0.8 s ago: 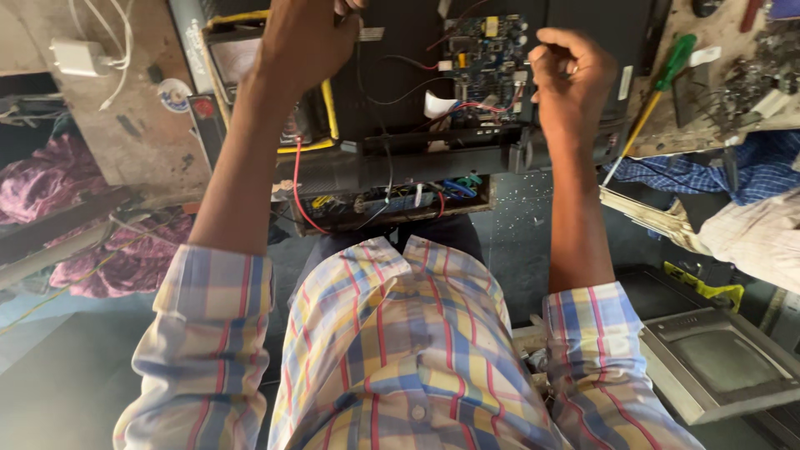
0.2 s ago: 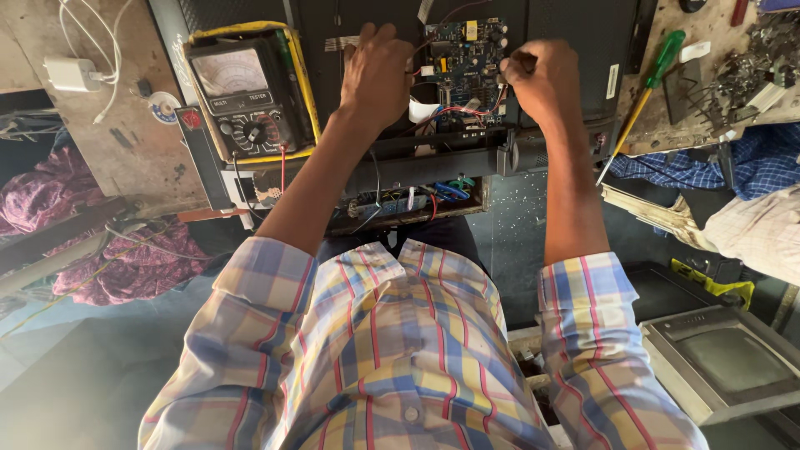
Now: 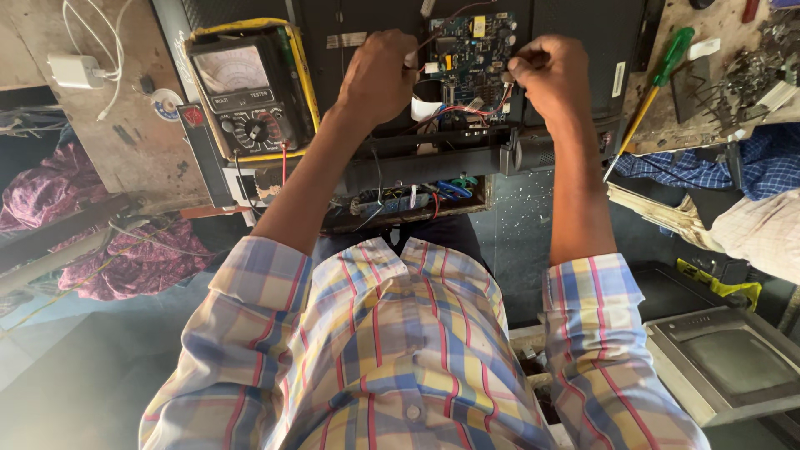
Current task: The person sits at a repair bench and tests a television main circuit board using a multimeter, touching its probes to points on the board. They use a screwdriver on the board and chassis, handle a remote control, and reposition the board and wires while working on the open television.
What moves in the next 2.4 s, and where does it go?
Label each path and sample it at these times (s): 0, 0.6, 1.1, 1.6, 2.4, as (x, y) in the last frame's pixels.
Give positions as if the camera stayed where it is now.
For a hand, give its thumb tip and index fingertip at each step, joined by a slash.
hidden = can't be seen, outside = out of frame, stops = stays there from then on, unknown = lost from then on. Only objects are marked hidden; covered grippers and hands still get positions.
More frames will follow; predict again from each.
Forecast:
blue TV main circuit board: (469, 65) (502, 43) (481, 37) (492, 113) (503, 124)
left hand: (417, 63)/(416, 58) (417, 50)/(410, 44) (410, 62)/(405, 52) (369, 109)/(369, 95) (376, 140)/(382, 120)
right hand: (507, 53)/(507, 53) (550, 16)/(566, 5) (543, 59)/(561, 52) (530, 139)/(553, 138) (543, 135)/(553, 134)

